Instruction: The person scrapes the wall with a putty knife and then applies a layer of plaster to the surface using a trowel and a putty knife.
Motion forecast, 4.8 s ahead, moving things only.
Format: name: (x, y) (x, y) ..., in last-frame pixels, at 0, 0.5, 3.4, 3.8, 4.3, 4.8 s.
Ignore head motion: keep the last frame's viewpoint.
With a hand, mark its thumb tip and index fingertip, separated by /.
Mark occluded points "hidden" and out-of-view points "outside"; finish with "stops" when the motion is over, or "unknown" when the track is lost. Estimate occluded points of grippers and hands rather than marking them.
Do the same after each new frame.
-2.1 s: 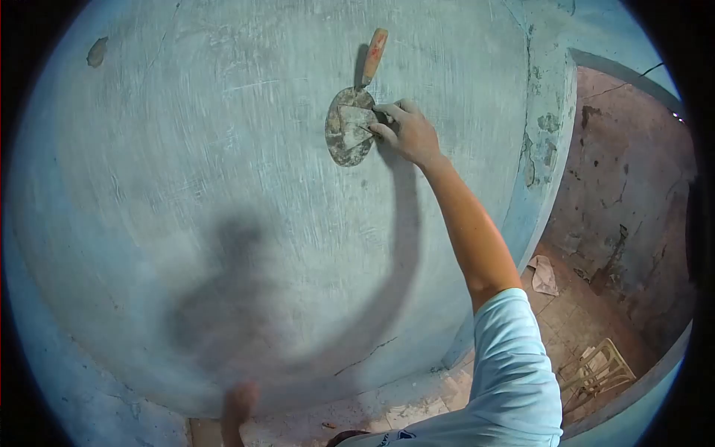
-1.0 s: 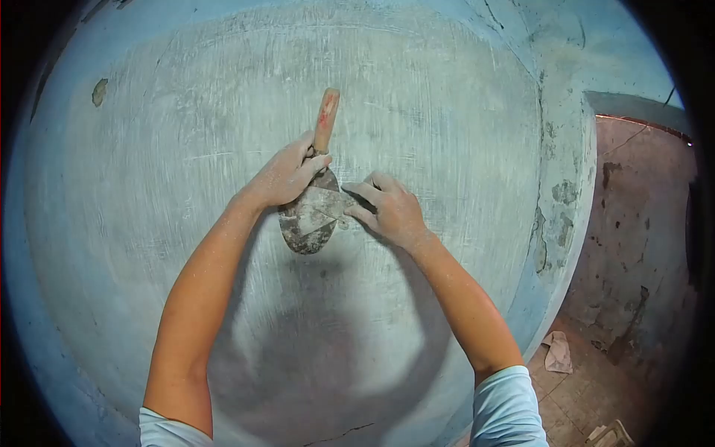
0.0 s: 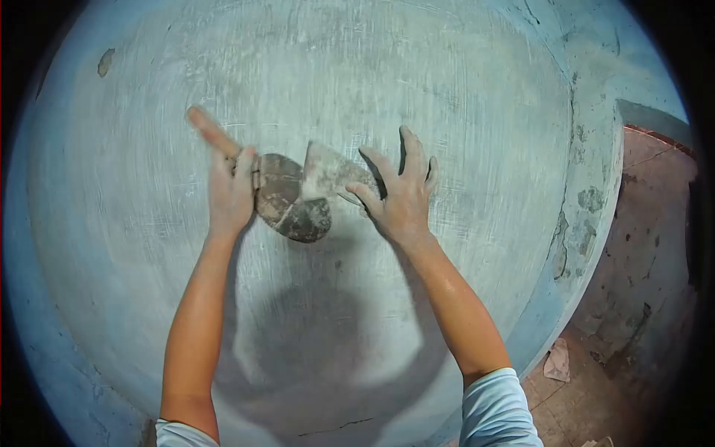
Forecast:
oval trowel with wooden handle: (280, 192) (189, 295) hidden (139, 446) outside outside
putty knife with yellow handle: (344, 177) (318, 161) hidden outside outside (113, 435)
left hand: (248, 149)/(244, 146) (156, 282)/(161, 285) outside (120, 443)/(123, 433) (114, 446)/(112, 425) (105, 427)/(115, 421)
right hand: (351, 186)/(365, 155) (321, 179)/(333, 153) outside outside outside outside

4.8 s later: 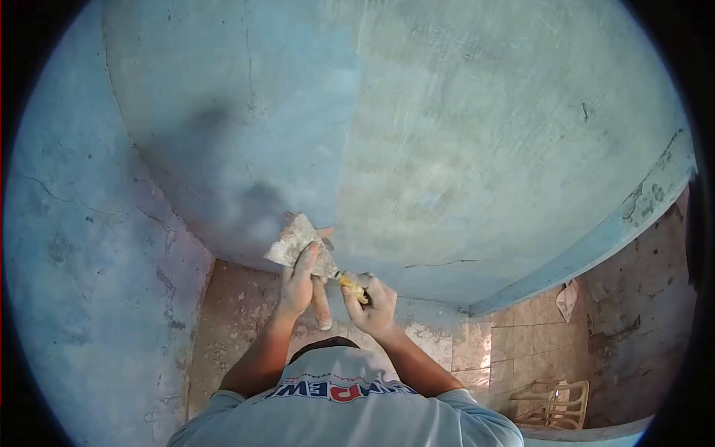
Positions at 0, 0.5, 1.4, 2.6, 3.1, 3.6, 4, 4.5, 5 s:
oval trowel with wooden handle: (315, 274) (288, 213) (303, 162) (317, 92) (351, 85) (353, 94) (355, 83) (359, 67) (355, 81)
putty knife with yellow handle: (315, 256) (310, 233) (307, 192) (298, 108) (334, 92) (337, 99) (338, 85) (342, 65) (341, 85)
left hand: (312, 245)/(328, 231) (303, 246)/(307, 236) (303, 211)/(294, 215) (306, 122)/(314, 126) (342, 107)/(343, 126) (342, 112)/(341, 135) (344, 96)/(347, 121) (347, 81)/(350, 107) (346, 96)/(351, 121)
right hand: (346, 286)/(349, 274) (333, 248)/(327, 251) (315, 206)/(313, 215) (306, 157)/(317, 143) (341, 144)/(344, 133) (340, 150)/(344, 137) (341, 141)/(343, 127) (346, 127)/(349, 114) (344, 138)/(350, 123)

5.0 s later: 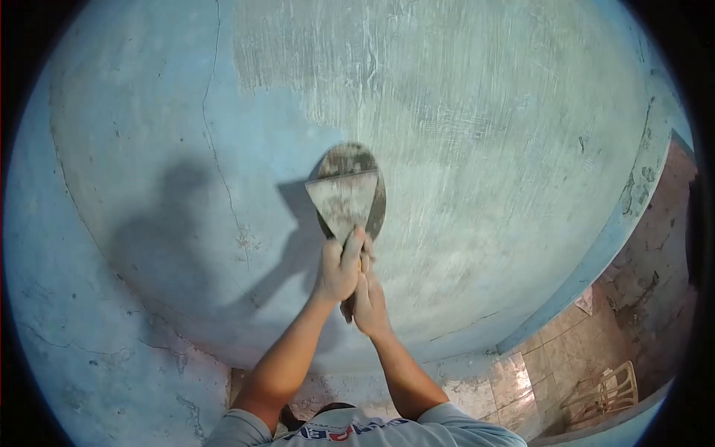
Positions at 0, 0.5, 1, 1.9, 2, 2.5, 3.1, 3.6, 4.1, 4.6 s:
oval trowel with wooden handle: (354, 193) (356, 208) (363, 182) (348, 180) (346, 199) (347, 210) (353, 173) (348, 174) (341, 205) (339, 203)
putty knife with yellow handle: (345, 211) (349, 226) (360, 199) (338, 192) (338, 215) (338, 225) (341, 182) (337, 185) (331, 219) (330, 219)
left hand: (357, 229)/(367, 256) (361, 237)/(369, 264) (376, 220)/(380, 249) (354, 216)/(359, 251) (353, 232)/(358, 264) (354, 237)/(358, 269) (357, 208)/(362, 246) (353, 211)/(359, 250) (346, 231)/(353, 265) (343, 228)/(350, 262)
right hand: (361, 272)/(359, 246) (366, 277)/(363, 252) (376, 266)/(364, 247) (359, 263)/(355, 235) (359, 276)/(356, 247) (355, 279)/(357, 246) (359, 258)/(346, 240) (356, 261)/(341, 247) (353, 273)/(343, 249) (350, 273)/(347, 244)

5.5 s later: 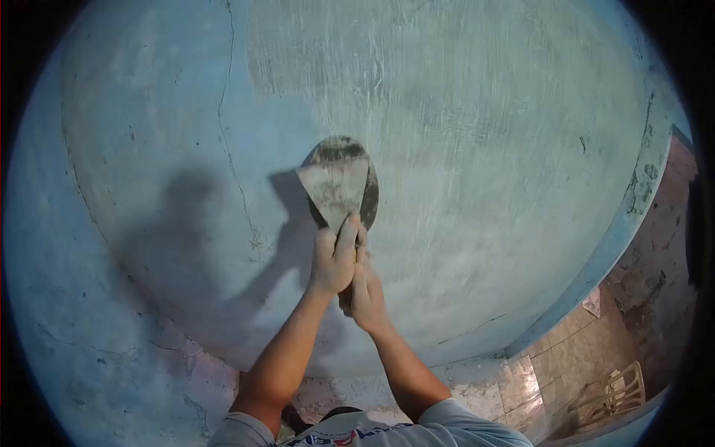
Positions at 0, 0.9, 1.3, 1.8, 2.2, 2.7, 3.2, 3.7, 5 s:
oval trowel with wooden handle: (345, 187) (347, 180) (336, 194) (336, 167) (336, 173) (335, 165) (340, 192) (345, 215) (340, 198)
putty knife with yellow handle: (337, 199) (338, 191) (327, 209) (327, 178) (327, 183) (327, 176) (332, 208) (337, 231) (330, 211)
left hand: (354, 213)/(361, 243) (352, 202)/(359, 237) (343, 219)/(353, 247) (342, 204)/(348, 235) (343, 209)/(350, 242) (342, 200)/(348, 236) (347, 224)/(354, 256) (351, 234)/(357, 264) (343, 224)/(348, 260)
right hand: (358, 261)/(340, 250) (355, 255)/(342, 237) (350, 265)/(335, 254) (343, 255)/(335, 233) (347, 257)/(338, 236) (347, 252)/(336, 232) (353, 269)/(343, 252) (355, 279)/(353, 253) (348, 272)/(347, 243)

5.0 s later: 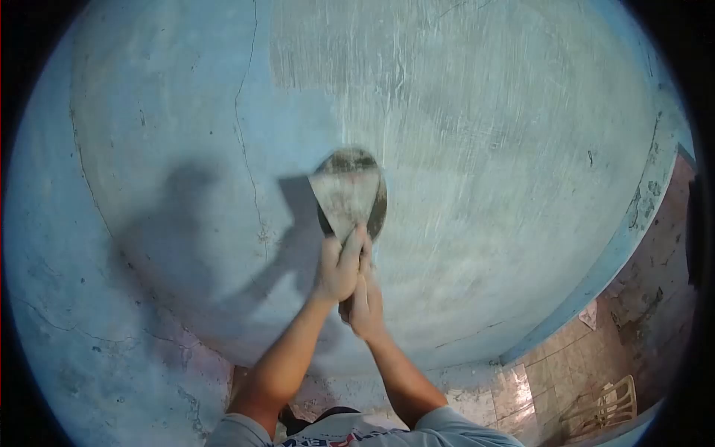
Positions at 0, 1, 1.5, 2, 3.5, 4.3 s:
oval trowel with wooden handle: (354, 197) (343, 155) (346, 175) (342, 209) (334, 141) (342, 162)
putty knife with yellow handle: (346, 209) (332, 158) (337, 187) (331, 223) (316, 143) (318, 167)
left hand: (359, 222)/(361, 259) (350, 186)/(355, 223) (352, 211)/(356, 248) (346, 228)/(353, 257) (333, 170)/(344, 209) (330, 195)/(344, 189)
right hand: (359, 270)/(359, 242) (351, 244)/(338, 225) (354, 260)/(344, 238) (349, 272)/(348, 244) (338, 229)/(320, 233) (343, 246)/(340, 223)

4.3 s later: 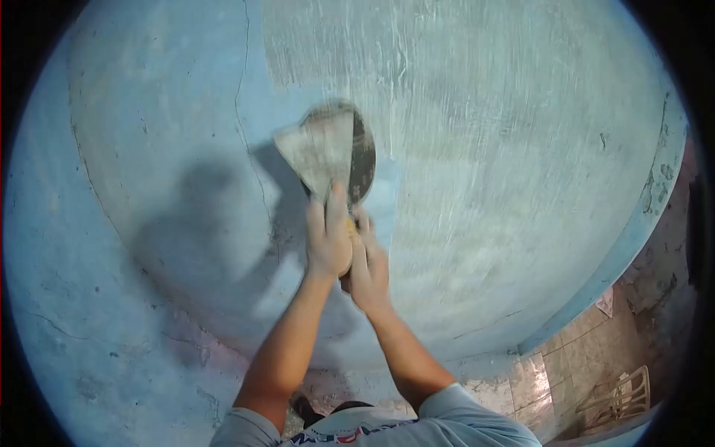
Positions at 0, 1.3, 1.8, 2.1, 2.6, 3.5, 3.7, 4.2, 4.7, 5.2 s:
oval trowel with wooden handle: (349, 156) (351, 149) (348, 131) (350, 197) (342, 163) (339, 131) (345, 192) (351, 189) (354, 187) (351, 167)
putty knife with yellow handle: (323, 163) (326, 151) (323, 129) (334, 208) (324, 171) (324, 130) (331, 208) (333, 201) (341, 197) (336, 175)
left hand: (337, 192)/(351, 184) (329, 174)/(355, 183) (326, 159)/(352, 173) (335, 217)/(353, 225) (328, 197)/(349, 220) (332, 160)/(354, 192) (337, 212)/(358, 238) (340, 208)/(365, 233) (348, 212)/(371, 236) (344, 205)/(365, 235)
right hand: (354, 242)/(350, 219) (353, 234)/(351, 212) (353, 225)/(346, 206) (357, 266)/(359, 236) (350, 249)/(334, 238) (357, 219)/(335, 227) (361, 258)/(346, 252) (365, 251)/(350, 238) (370, 259)/(356, 244) (369, 251)/(350, 252)

